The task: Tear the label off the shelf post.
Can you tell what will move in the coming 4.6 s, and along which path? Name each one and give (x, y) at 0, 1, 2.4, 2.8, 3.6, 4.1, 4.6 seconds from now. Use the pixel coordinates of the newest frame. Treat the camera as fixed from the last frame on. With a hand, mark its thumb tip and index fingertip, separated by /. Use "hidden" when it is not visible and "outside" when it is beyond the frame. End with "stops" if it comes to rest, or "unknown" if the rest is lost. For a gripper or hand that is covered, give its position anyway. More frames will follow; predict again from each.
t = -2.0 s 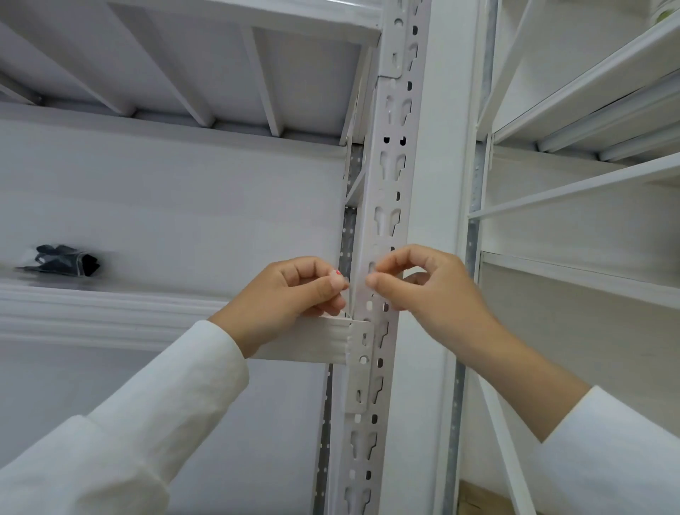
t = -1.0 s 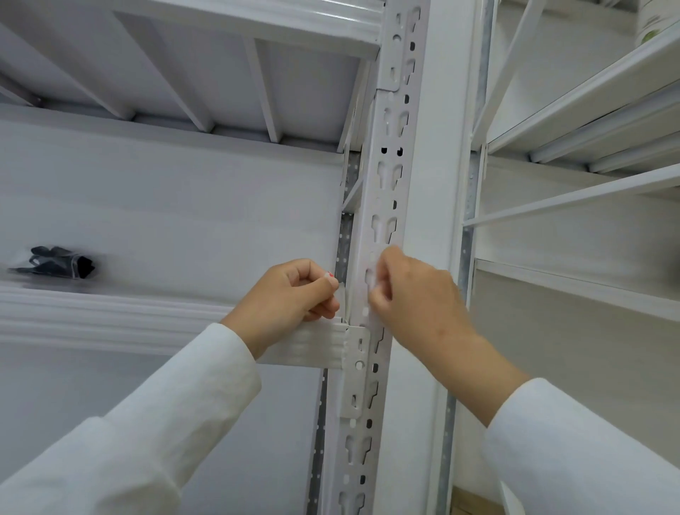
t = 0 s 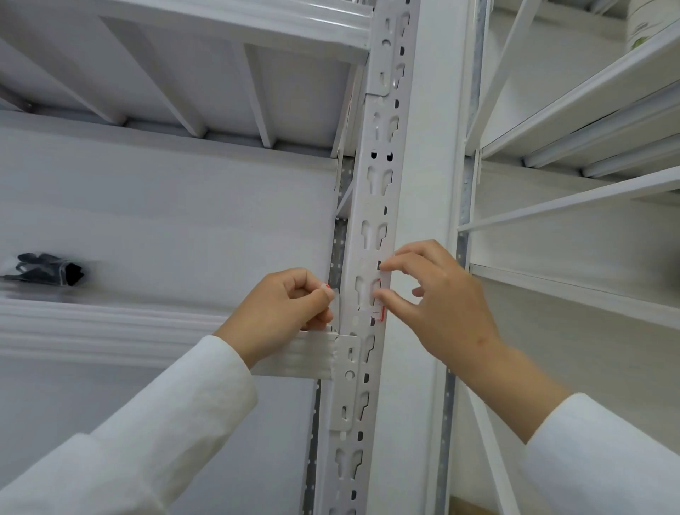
right hand: (376, 288)/(380, 270) (382, 279)/(384, 271) (377, 281)/(370, 278) (381, 279)/(370, 283) (375, 311)/(388, 286) (376, 320)/(370, 293) (389, 325)/(390, 302)

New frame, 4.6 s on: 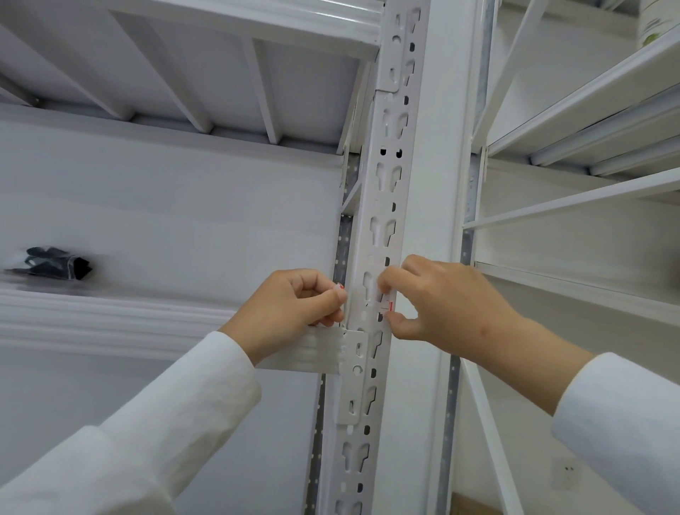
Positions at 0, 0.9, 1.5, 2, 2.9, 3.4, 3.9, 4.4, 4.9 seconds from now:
right hand: (397, 321)/(397, 298) (394, 314)/(384, 297) (397, 293)/(392, 295) (388, 305)/(386, 297) (389, 315)/(386, 309) (377, 340)/(373, 349) (382, 306)/(373, 305) (386, 307)/(373, 311) (386, 314)/(378, 306)

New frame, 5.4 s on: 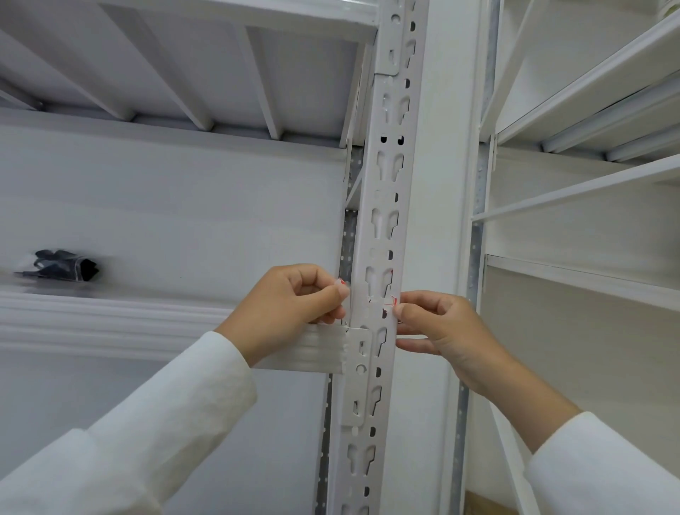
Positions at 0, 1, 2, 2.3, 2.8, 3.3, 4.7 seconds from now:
right hand: (391, 307)/(384, 304) (395, 302)/(396, 299) (401, 270)/(399, 270) (388, 296)/(387, 282) (397, 283)/(401, 288) (393, 295)/(387, 292) (396, 303)/(398, 299)

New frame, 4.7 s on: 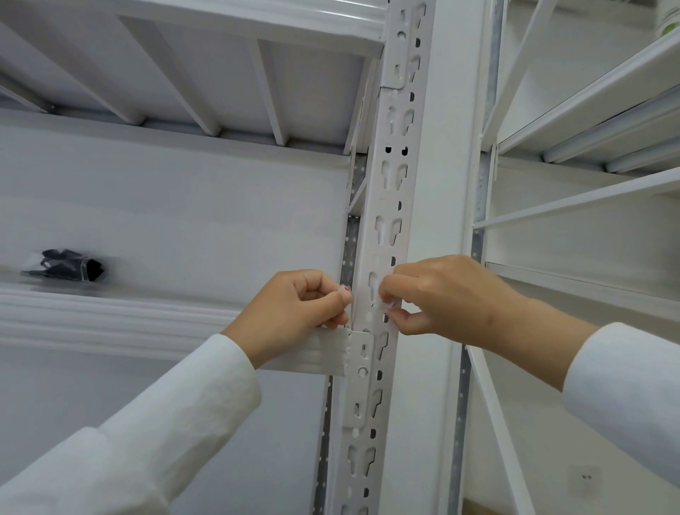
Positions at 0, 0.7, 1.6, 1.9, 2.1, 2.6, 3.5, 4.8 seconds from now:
torn red-edged label remnant: (391, 304) (396, 299) (415, 267) (355, 318) (265, 376) outside outside hidden
small crumpled label scrap: (346, 289) (347, 288) (346, 288) (347, 316) (260, 375) outside hidden hidden
left hand: (353, 290)/(347, 306) (354, 290)/(347, 308) (353, 289)/(346, 306) (351, 320)/(361, 311) (269, 386)/(260, 372) outside outside outside
right hand: (398, 308)/(401, 304) (393, 303)/(395, 297) (422, 264)/(417, 272) (357, 320)/(351, 332) (269, 376)/(246, 393) outside outside outside

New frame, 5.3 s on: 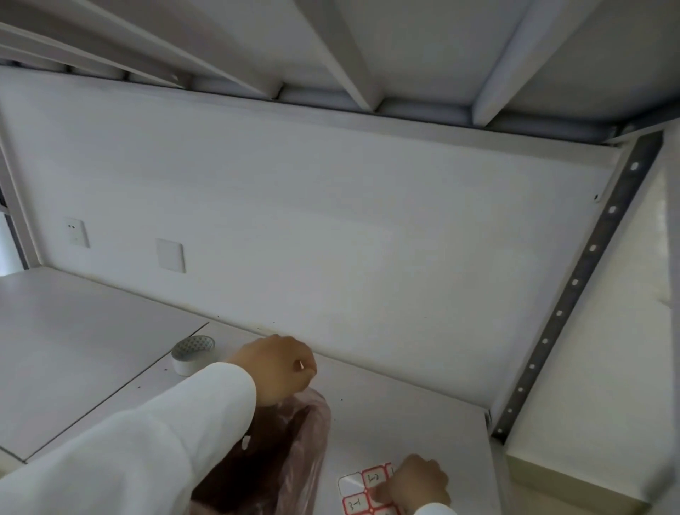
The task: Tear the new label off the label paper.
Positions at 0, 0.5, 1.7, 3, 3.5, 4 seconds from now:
sheet of red-bordered labels: (367, 494) (376, 450) (382, 461) (440, 433) (444, 419) (417, 437)
red-bordered label marked 3-2: (374, 477) (370, 403) (385, 398) (451, 340) (459, 332) (453, 354)
left hand: (310, 368)/(317, 374) (364, 389)/(364, 381) (404, 376)/(401, 388) (445, 326)/(450, 335) (444, 314)/(468, 330) (445, 332)/(446, 357)
right hand: (363, 490)/(406, 465) (383, 406)/(384, 402) (406, 362)/(394, 345) (456, 329)/(486, 309) (453, 324)/(445, 340) (449, 343)/(436, 365)

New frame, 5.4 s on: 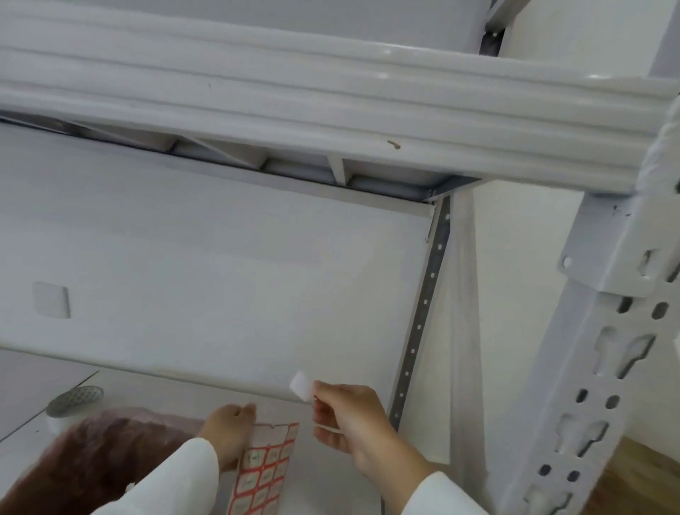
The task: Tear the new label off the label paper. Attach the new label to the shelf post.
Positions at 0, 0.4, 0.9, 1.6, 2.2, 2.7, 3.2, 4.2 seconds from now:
sheet of red-bordered labels: (261, 469) (282, 500) (282, 500) hidden hidden hidden hidden hidden
red-bordered label marked 3-2: (303, 387) (289, 386) (377, 350) hidden outside outside outside outside
left hand: (251, 400)/(256, 425) (297, 390)/(291, 381) (279, 400)/(270, 398) unknown
right hand: (311, 386)/(310, 397) (296, 383)/(296, 398) (307, 388)/(308, 406) unknown

